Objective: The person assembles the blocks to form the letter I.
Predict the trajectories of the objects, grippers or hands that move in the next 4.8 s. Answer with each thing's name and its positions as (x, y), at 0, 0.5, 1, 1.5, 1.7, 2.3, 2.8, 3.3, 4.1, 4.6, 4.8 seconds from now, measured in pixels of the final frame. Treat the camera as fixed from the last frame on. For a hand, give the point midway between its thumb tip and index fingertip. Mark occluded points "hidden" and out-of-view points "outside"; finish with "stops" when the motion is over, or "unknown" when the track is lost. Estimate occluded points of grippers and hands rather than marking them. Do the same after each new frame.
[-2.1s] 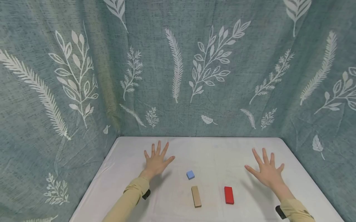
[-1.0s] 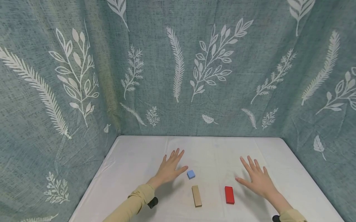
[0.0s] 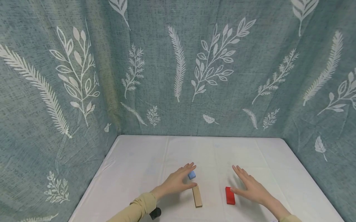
red rectangular block: (230, 195) (230, 195) (230, 195) (230, 195) (230, 195) (230, 195) (230, 195) (228, 193) (227, 188) stops
left hand: (189, 172) (191, 183) (189, 190) stops
right hand: (223, 175) (221, 182) (220, 189) (221, 192) (222, 193) (222, 194) (222, 193) (221, 191) (219, 186) stops

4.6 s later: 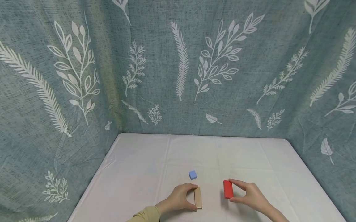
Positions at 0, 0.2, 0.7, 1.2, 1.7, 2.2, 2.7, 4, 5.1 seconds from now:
red rectangular block: (228, 189) (228, 189) (225, 193) (224, 196) (222, 200) (220, 204) (219, 208) stops
right hand: (220, 186) (220, 187) (218, 190) (216, 193) (214, 197) (212, 202) (210, 206) (210, 207) (209, 203)

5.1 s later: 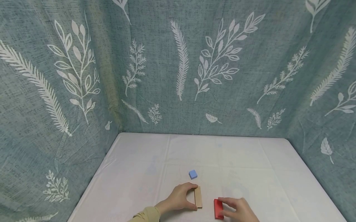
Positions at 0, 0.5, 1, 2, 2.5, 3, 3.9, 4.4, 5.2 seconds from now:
long natural wood block: (198, 197) (198, 197) (198, 197) (196, 191) (198, 183) (201, 177) (211, 177) (216, 177) (217, 180)
left hand: (191, 194) (191, 194) (191, 194) (188, 188) (190, 180) (193, 174) (202, 174) (207, 174) (208, 178)

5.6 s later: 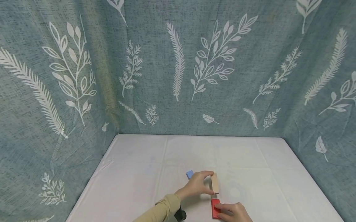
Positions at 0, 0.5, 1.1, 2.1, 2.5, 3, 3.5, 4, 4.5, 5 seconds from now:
right hand: (207, 207) (208, 207) (207, 207) (207, 208) (207, 208) (207, 207) (207, 207) (207, 207) (205, 198) (205, 198)

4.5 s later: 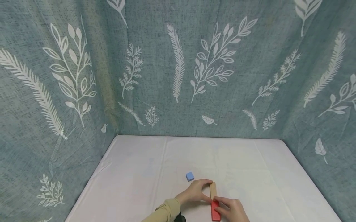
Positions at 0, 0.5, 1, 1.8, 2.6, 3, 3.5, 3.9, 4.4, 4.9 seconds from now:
left hand: (205, 189) (205, 189) (205, 188) (200, 169) (182, 167) (182, 172) (182, 174) stops

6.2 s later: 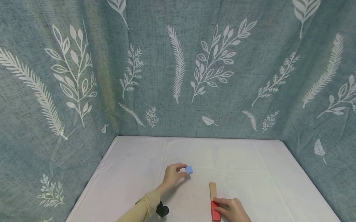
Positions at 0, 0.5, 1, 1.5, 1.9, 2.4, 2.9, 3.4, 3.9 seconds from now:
small blue cube: (189, 170) (193, 164) (198, 158) (205, 156) (208, 159) (210, 160) (209, 164) (210, 168) (211, 172)
left hand: (181, 168) (184, 161) (190, 156) (196, 154) (199, 156) (200, 158) (200, 161) (201, 166) (202, 170)

